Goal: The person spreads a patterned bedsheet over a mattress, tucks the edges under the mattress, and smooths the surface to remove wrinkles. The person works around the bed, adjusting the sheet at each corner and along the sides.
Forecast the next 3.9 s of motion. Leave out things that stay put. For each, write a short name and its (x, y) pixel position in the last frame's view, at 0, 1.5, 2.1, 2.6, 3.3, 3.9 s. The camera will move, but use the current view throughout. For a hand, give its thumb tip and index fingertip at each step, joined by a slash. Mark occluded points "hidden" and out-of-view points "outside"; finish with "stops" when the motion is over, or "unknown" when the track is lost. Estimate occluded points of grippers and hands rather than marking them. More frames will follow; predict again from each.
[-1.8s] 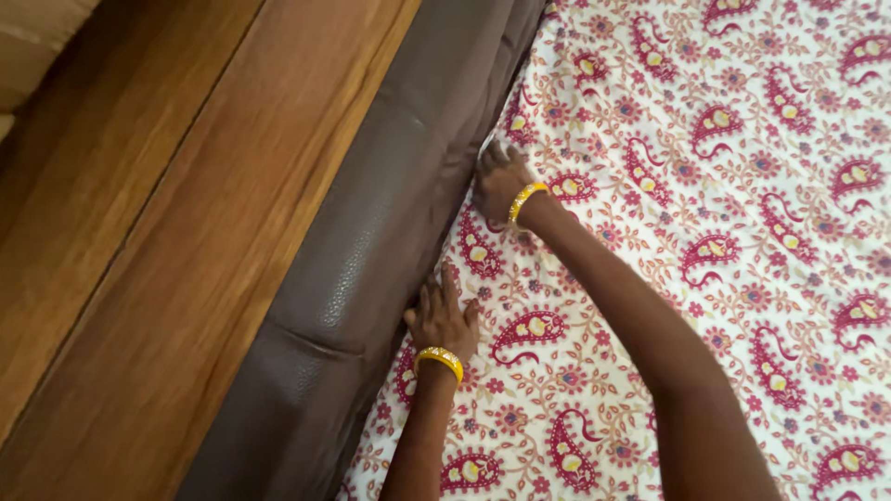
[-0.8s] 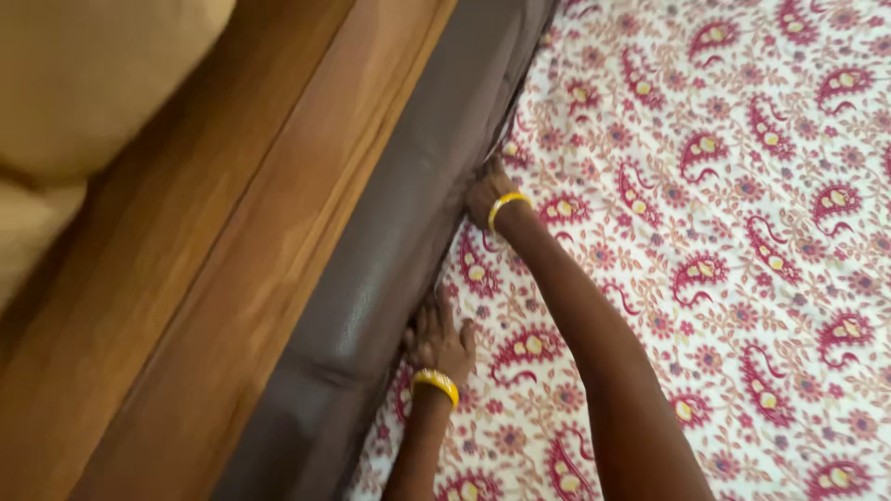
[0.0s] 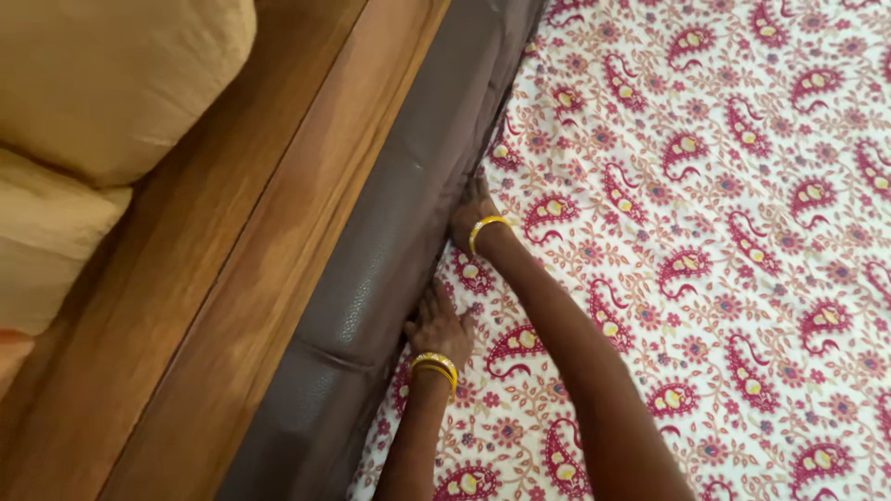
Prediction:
white and pink paisley bedsheet: (661, 257) (647, 260) (629, 264) (633, 253) (624, 326) (603, 381)
left hand: (470, 312)/(432, 277) (467, 314)/(433, 279) (467, 315)/(431, 278) (471, 315)/(434, 278) (464, 310)/(432, 267) (432, 396)/(403, 357)
right hand: (451, 226)/(454, 194) (479, 165)/(493, 129) (489, 153)/(489, 132) (480, 158)/(482, 125) (440, 277)/(438, 254) (442, 268)/(441, 238)

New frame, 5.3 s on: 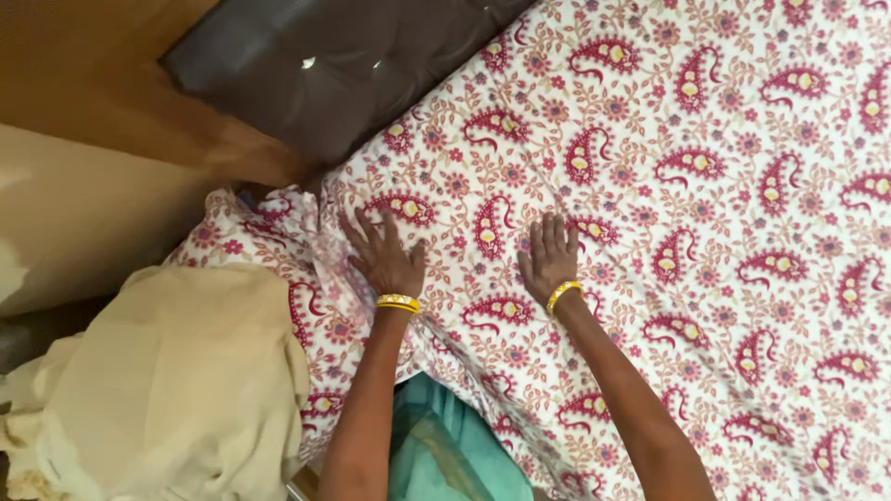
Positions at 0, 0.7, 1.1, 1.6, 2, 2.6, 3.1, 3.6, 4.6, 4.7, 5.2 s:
white and pink paisley bedsheet: (640, 244) (590, 254) (615, 255) (625, 222) (609, 225) (579, 220) (553, 177) (553, 173) (549, 178) (554, 178) (570, 170)
left hand: (426, 242)/(387, 205) (358, 225)/(339, 201) (335, 230)/(335, 226) (333, 229)/(328, 229) (323, 224)/(322, 220) (338, 219)/(313, 197) (373, 234)/(363, 221) (376, 247)/(366, 232) (417, 205)/(430, 199) (423, 215)/(436, 210) (397, 218)/(413, 212)
right hand: (520, 253)/(536, 222) (434, 251)/(460, 224) (441, 252)/(460, 225) (432, 262)/(444, 235) (399, 296)/(393, 269) (368, 260)/(360, 239) (355, 216)/(360, 211) (344, 216)/(351, 209) (347, 207)/(359, 199) stops

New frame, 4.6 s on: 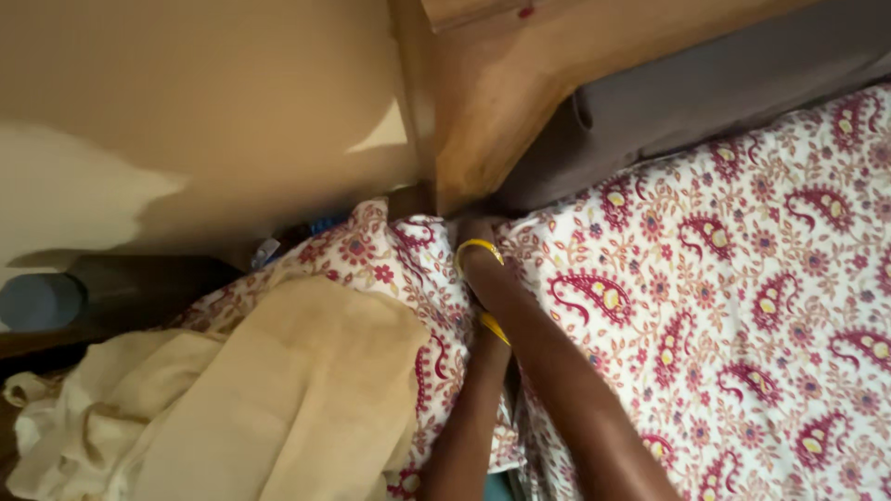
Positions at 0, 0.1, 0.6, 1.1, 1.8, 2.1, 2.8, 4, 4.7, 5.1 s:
white and pink paisley bedsheet: (710, 306) (713, 308) (729, 305) (724, 309) (770, 427) (731, 463) outside outside outside outside
left hand: (503, 264)/(513, 262) (504, 278)/(515, 276) (477, 272)/(493, 270) (489, 276)/(493, 276) (541, 369)/(496, 337) outside/(532, 462) outside outside outside outside
right hand: (458, 249)/(473, 244) (460, 248)/(473, 243) (464, 247)/(473, 243) (455, 245)/(461, 241) (608, 403)/(621, 382) outside outside/(689, 496) outside outside outside

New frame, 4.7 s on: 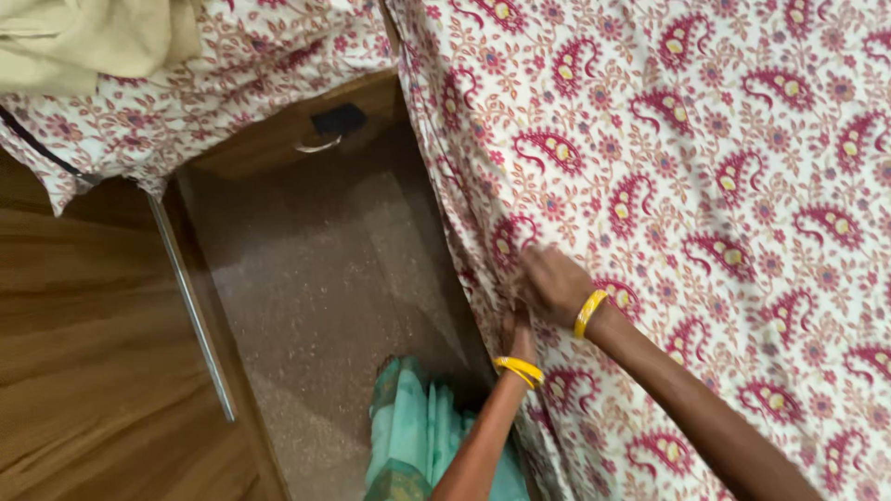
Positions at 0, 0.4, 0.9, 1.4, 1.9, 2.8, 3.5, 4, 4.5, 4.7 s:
white and pink paisley bedsheet: (668, 223) (655, 193) (645, 188) (649, 194) (683, 248) (779, 443) outside outside outside outside
left hand: (536, 296)/(529, 287) (545, 320)/(548, 314) (507, 236)/(517, 218) (541, 297)/(542, 281) (481, 331)/(472, 310) (623, 452)/(576, 404) outside outside outside outside
right hand: (522, 279)/(522, 250) (513, 301)/(512, 293) (526, 304)/(532, 303) (516, 305)/(522, 303) (532, 325)/(527, 309) (658, 446)/(682, 418) (667, 427)/(690, 399) outside/(641, 495) outside outside

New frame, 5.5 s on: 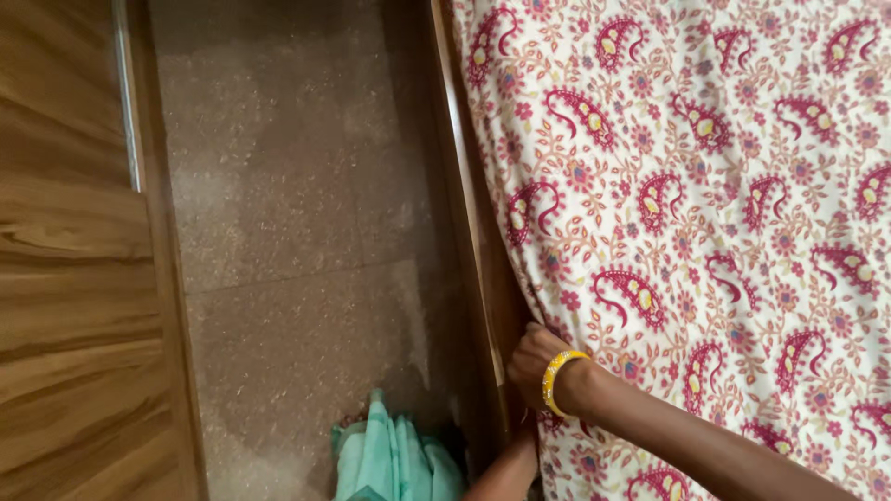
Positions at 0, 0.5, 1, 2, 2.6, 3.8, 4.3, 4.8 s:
white and pink paisley bedsheet: (689, 237) (728, 293) (773, 459) outside outside outside outside outside
left hand: (529, 320)/(533, 304) (480, 406)/(482, 391) (603, 432)/(548, 371) outside outside outside outside outside
right hand: (530, 388)/(544, 386) (499, 375)/(509, 371) outside outside outside/(710, 497) outside outside outside

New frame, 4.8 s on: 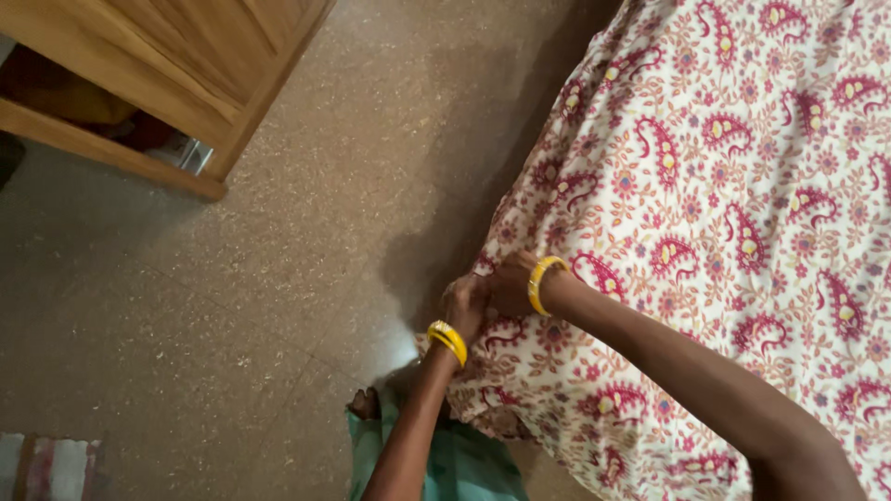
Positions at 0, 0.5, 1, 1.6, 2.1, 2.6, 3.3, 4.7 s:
white and pink paisley bedsheet: (703, 257) (716, 254) (728, 264) (766, 342) (771, 354) (755, 387) (799, 391) (876, 454)
left hand: (489, 280)/(486, 284) (515, 373)/(514, 363) (441, 412)/(439, 409) (510, 339)/(479, 298) (454, 383)/(445, 380) (385, 397)/(370, 372) (554, 455)/(557, 461) outside
right hand: (497, 312)/(501, 303) (512, 304)/(522, 297) (461, 295)/(463, 290) (581, 367)/(593, 351) (637, 431)/(644, 422) outside outside outside

